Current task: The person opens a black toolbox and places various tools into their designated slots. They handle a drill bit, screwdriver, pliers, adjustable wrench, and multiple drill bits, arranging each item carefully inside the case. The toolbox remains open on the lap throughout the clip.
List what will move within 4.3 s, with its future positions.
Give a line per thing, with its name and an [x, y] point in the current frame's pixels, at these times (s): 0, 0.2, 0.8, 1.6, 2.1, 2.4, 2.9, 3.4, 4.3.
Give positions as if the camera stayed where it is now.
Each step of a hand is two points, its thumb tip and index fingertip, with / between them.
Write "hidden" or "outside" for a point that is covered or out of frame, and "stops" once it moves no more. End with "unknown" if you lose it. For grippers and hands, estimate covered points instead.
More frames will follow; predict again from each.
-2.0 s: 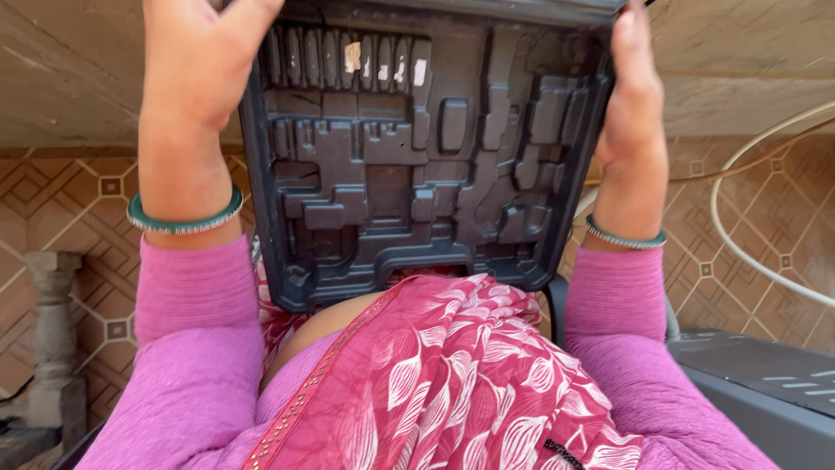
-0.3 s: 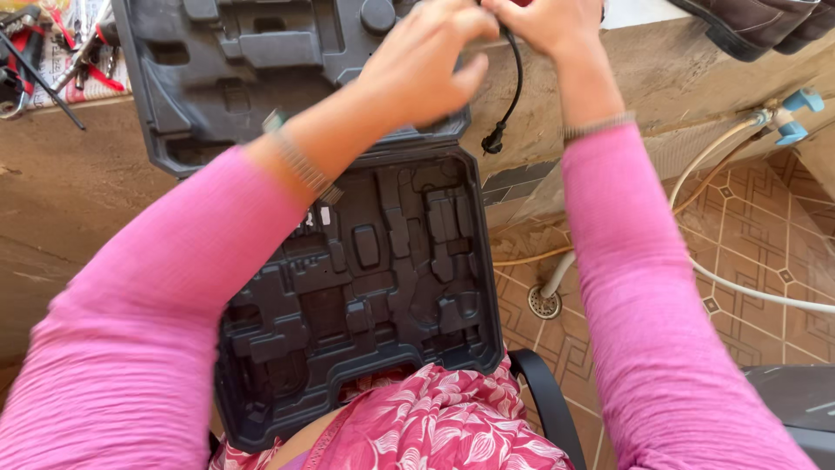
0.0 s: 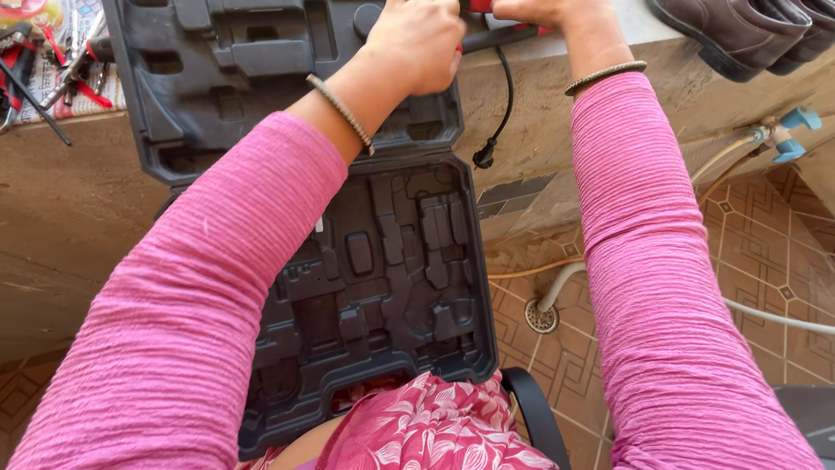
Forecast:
black drill side handle: [7, 78] [7, 78] [7, 78] [7, 78] [7, 78] outside outside [321, 134] [444, 177]
left hand: [455, 49]/[449, 42] [457, 54]/[446, 45] [455, 50]/[456, 21] [27, 272]/[12, 235] outside outside outside [147, 243]/[47, 211] [349, 280]/[347, 250]

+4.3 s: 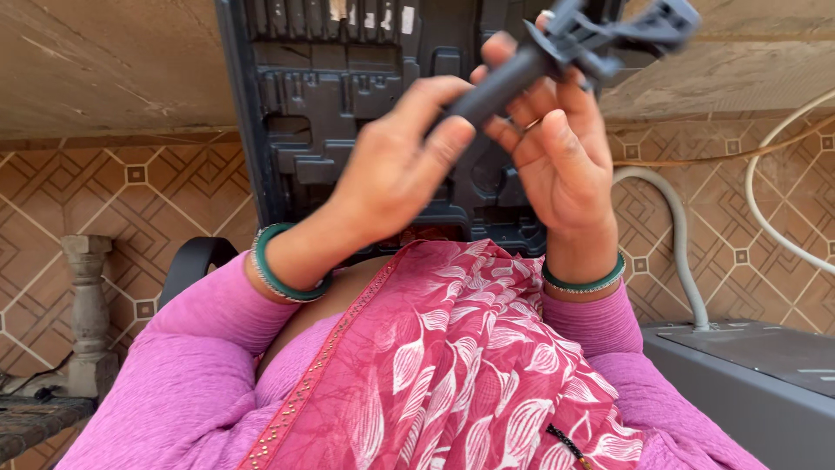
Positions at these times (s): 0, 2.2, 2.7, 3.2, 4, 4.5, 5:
black drill side handle: [555, 50] [476, 66] [533, 120] [540, 54] [363, 63] [396, 18] outside
left hand: [462, 136]/[463, 97] [423, 118]/[437, 53] [470, 189]/[499, 121] [466, 150]/[482, 57] [288, 23]/[313, 28] [253, 20]/[273, 37] unknown

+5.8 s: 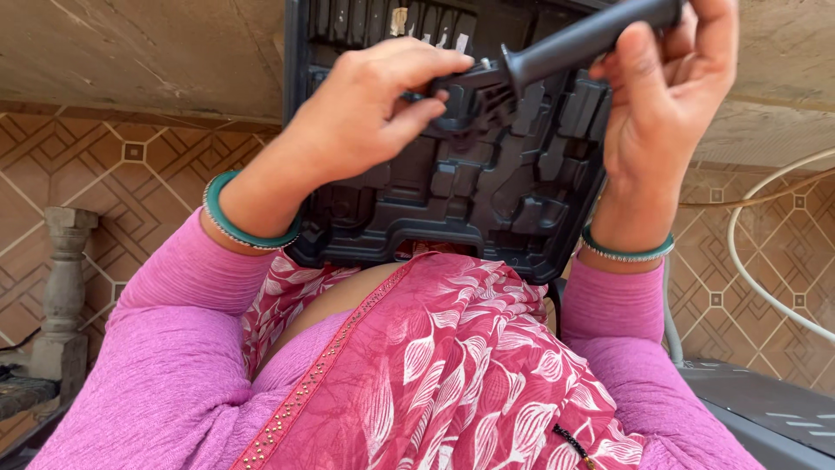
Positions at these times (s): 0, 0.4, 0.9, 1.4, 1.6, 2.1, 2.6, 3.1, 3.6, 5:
black plastic toolbox: [450, 144] [450, 144] [450, 144] [450, 144] [450, 144] [450, 144] [450, 144] [450, 144] [450, 144] outside
black drill side handle: [528, 65] [514, 75] [437, 100] [400, 184] [411, 131] outside outside outside outside outside
left hand: [435, 109]/[462, 63] [451, 127]/[476, 63] [365, 148]/[378, 110] [331, 173]/[347, 155] [329, 115]/[337, 91] outside outside outside outside outside
right hand: [626, 33]/outside outside [506, 59]/[534, 17] [466, 211]/[468, 175] [478, 156]/[481, 120] outside outside outside outside outside

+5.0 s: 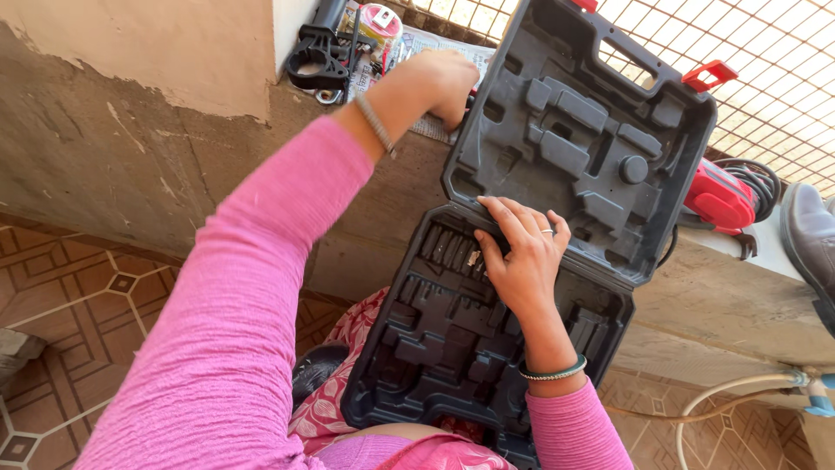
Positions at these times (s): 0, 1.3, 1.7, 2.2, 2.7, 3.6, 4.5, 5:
black plastic toolbox: [535, 242] [541, 262] [529, 350] stops
red and black pliers: [467, 102] hidden [456, 305] [505, 342] [502, 352] [534, 336] [526, 322] [512, 337]
red and black screwdriver: hidden hidden [479, 303] [520, 325] [565, 388] [622, 359] [587, 330] [567, 336]
right hand: [479, 231]/[484, 201] [483, 229]/[484, 201] [500, 355]/[505, 317] [502, 395]/[502, 354] [535, 394]/[543, 376] [573, 342]/[592, 322] [556, 308]/[568, 292] [532, 323]/[549, 308]

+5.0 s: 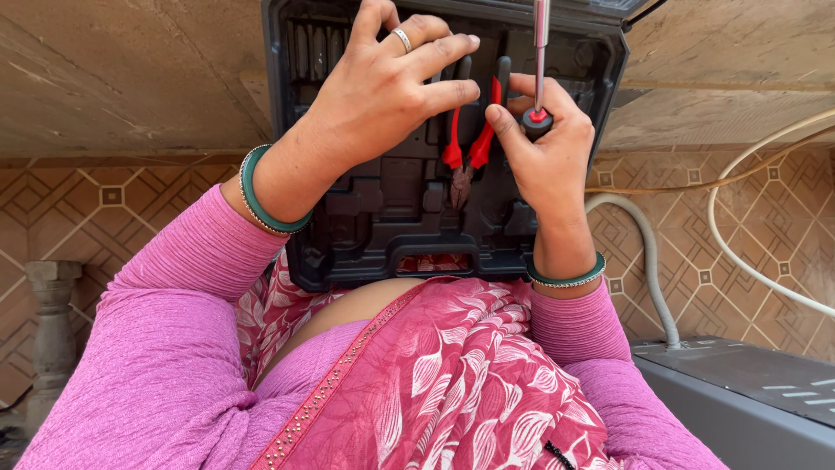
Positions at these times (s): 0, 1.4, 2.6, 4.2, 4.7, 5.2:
black plastic toolbox: [437, 144] [437, 144] [429, 86] [414, 121] [422, 143] [419, 149]
red and black pliers: [470, 137] hidden [449, 130] [437, 144] [435, 163] [445, 163]
red and black screwdriver: [538, 112] hidden [522, 0] hidden hidden [512, 35]
left hand: [437, 93]/[455, 94] [400, 170]/[418, 111] [435, 124]/[459, 32] [440, 161]/[462, 70] [430, 167]/[437, 103] [438, 171]/[431, 77]
right hand: [489, 109]/[510, 81] [492, 128]/[499, 116] outside unknown

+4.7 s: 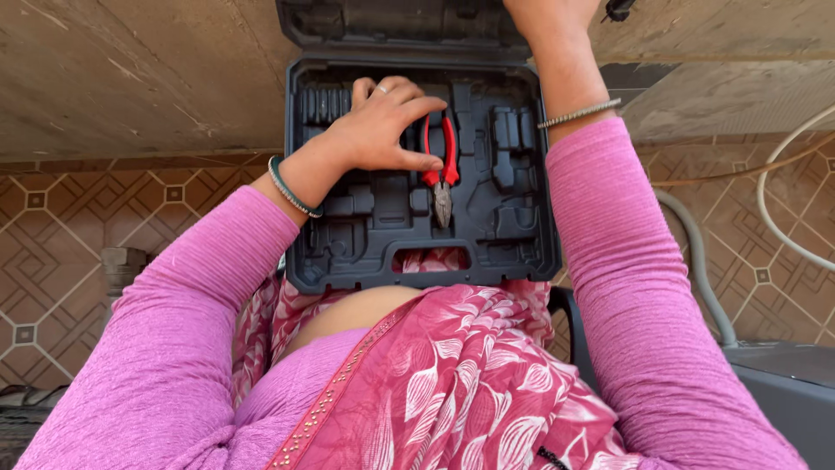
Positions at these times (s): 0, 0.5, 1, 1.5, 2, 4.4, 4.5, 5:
black plastic toolbox: [417, 150] [417, 159] [420, 167] [415, 174] [425, 169] [428, 180] stops
red and black pliers: [440, 167] [450, 167] [457, 168] [448, 168] [458, 160] stops
red and black screwdriver: hidden [517, 31] [501, 103] [484, 108] [496, 173] [502, 133] [498, 124] hidden
left hand: [435, 171]/[441, 106] [444, 174]/[435, 81] [447, 149]/[439, 82] [438, 142]/[435, 72] [444, 174]/[448, 88] unknown

